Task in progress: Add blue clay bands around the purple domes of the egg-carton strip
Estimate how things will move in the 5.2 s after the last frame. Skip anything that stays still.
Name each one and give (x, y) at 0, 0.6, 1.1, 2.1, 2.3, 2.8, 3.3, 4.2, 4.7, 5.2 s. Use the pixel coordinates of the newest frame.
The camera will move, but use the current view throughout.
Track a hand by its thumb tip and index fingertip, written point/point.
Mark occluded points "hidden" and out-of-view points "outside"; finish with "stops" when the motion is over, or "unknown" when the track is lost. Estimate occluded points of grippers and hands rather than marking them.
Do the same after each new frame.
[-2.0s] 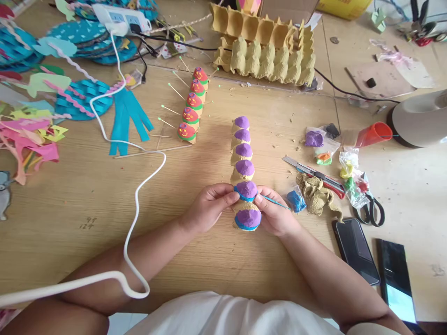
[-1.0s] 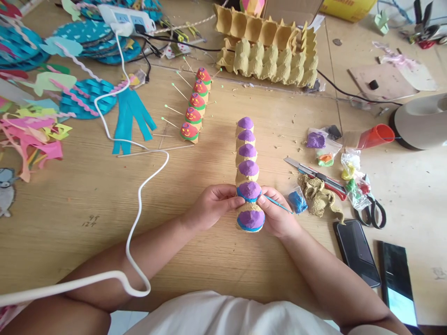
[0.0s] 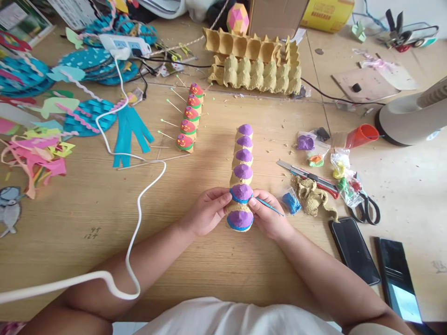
egg-carton strip with purple domes: (242, 176) (242, 170) stops
thin blue sculpting tool: (270, 206) (269, 201) (269, 198) (269, 190) (268, 193) (269, 194) (268, 194) (268, 195) stops
left hand: (232, 194)/(239, 195) (233, 190)/(238, 189) (238, 189)/(240, 184) (232, 188)/(234, 183) (234, 190)/(237, 183) (235, 193)/(237, 186) (235, 193)/(238, 186) stops
right hand: (249, 199)/(246, 201) (249, 195)/(248, 197) (275, 174)/(256, 183) (255, 191)/(258, 192) (254, 194)/(257, 194) (252, 194)/(254, 195) (251, 194)/(254, 196) (251, 194)/(254, 199) stops

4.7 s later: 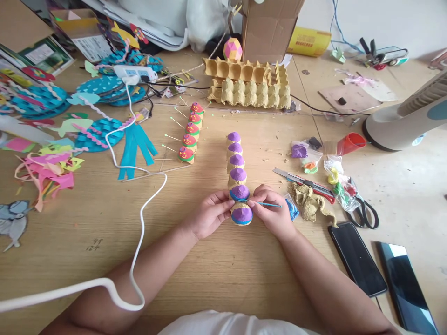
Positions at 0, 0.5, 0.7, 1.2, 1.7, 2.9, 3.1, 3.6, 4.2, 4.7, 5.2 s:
left hand: (236, 201)/(237, 195) (236, 201)/(237, 197) (236, 201)/(236, 197) (235, 201)/(236, 197) (235, 202)/(237, 198) (235, 201)/(237, 198) (235, 202)/(237, 199) (235, 200)/(238, 196) (230, 194)/(234, 196) stops

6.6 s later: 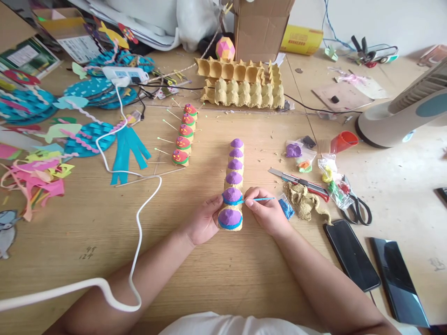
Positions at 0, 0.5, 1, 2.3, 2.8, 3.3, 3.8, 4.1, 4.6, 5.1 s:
thin blue sculpting tool: (258, 199) (256, 200) (264, 191) (264, 207) (265, 208) (264, 209) (263, 208) (265, 208) (264, 209) (259, 195)
left hand: (224, 197)/(233, 199) (224, 196)/(233, 200) (225, 196)/(231, 199) (232, 204)/(231, 212) (228, 202)/(233, 205) (226, 197)/(235, 202) (231, 202)/(237, 202) (235, 206)/(236, 210) (233, 205)/(233, 210) (227, 198)/(230, 196)
right hand: (246, 201)/(249, 203) (246, 201)/(247, 202) (259, 187)/(252, 187) (239, 207)/(243, 202) (241, 205)/(244, 204) (241, 206)/(243, 206) (239, 207)/(242, 204) (240, 204)/(243, 203) (239, 206)/(243, 205) (261, 191)/(259, 191)

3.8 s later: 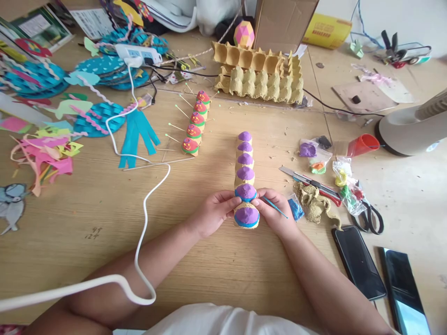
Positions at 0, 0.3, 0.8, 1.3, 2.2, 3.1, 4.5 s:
thin blue sculpting tool: (275, 207) (276, 207) (275, 208) (270, 193) (272, 200) (275, 205) (272, 206)
left hand: (241, 198)/(247, 198) (245, 202)/(245, 205) (242, 201)/(241, 205) (237, 193)/(240, 191) (239, 196)/(241, 197) stops
right hand: (249, 203)/(251, 200) (250, 200)/(252, 200) (249, 202)/(252, 202) (274, 189)/(270, 189) (256, 203)/(256, 201) (253, 204)/(256, 208) (254, 204)/(260, 210)

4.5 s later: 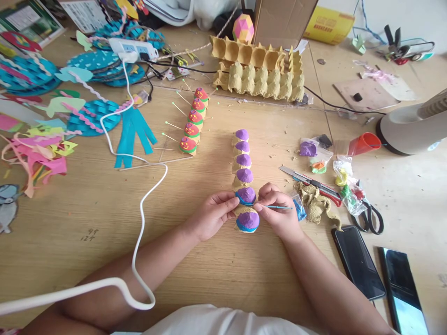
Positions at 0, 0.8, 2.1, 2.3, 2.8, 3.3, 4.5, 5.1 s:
thin blue sculpting tool: (272, 207) (269, 209) (272, 204) (273, 205) (275, 210) (272, 204) (272, 204) (284, 198)
right hand: (253, 205)/(260, 211) (250, 209)/(258, 214) (255, 203)/(261, 208) (254, 205)/(259, 209) (254, 204)/(258, 211) (256, 204)/(261, 207) (257, 203)/(262, 208) (273, 184)/(264, 185)

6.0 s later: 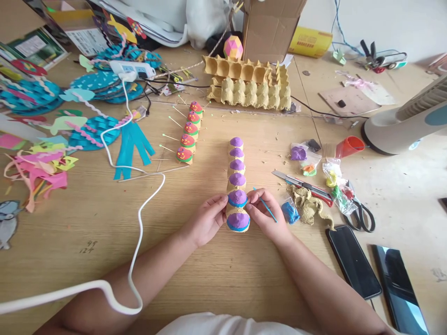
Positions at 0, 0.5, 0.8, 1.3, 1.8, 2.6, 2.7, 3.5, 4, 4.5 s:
thin blue sculpting tool: (266, 206) (267, 205) (265, 205) (272, 200) (271, 201) (260, 206) (261, 207) (270, 202) (277, 199) (267, 216)
small bag of blue clay: (290, 211) (290, 211) (290, 211) (290, 211) (290, 211) (290, 211) (290, 211) (287, 208) (267, 186) (253, 206)
left hand: (230, 196)/(232, 200) (228, 198)/(235, 198) (228, 203)/(227, 193) (233, 205)/(230, 194) (235, 208)/(232, 196) (222, 201)/(226, 188) (222, 201)/(226, 188) (220, 196)/(219, 185) (220, 196)/(221, 188) (229, 203)/(232, 198)
right hand: (246, 206)/(253, 203) (248, 202)/(253, 201) (248, 201)/(252, 202) (253, 195)/(260, 194) (252, 196)/(261, 195) (245, 201)/(249, 202) (246, 199)/(249, 200) (281, 210)/(292, 205) (263, 189)/(264, 182) (239, 217)/(247, 192)

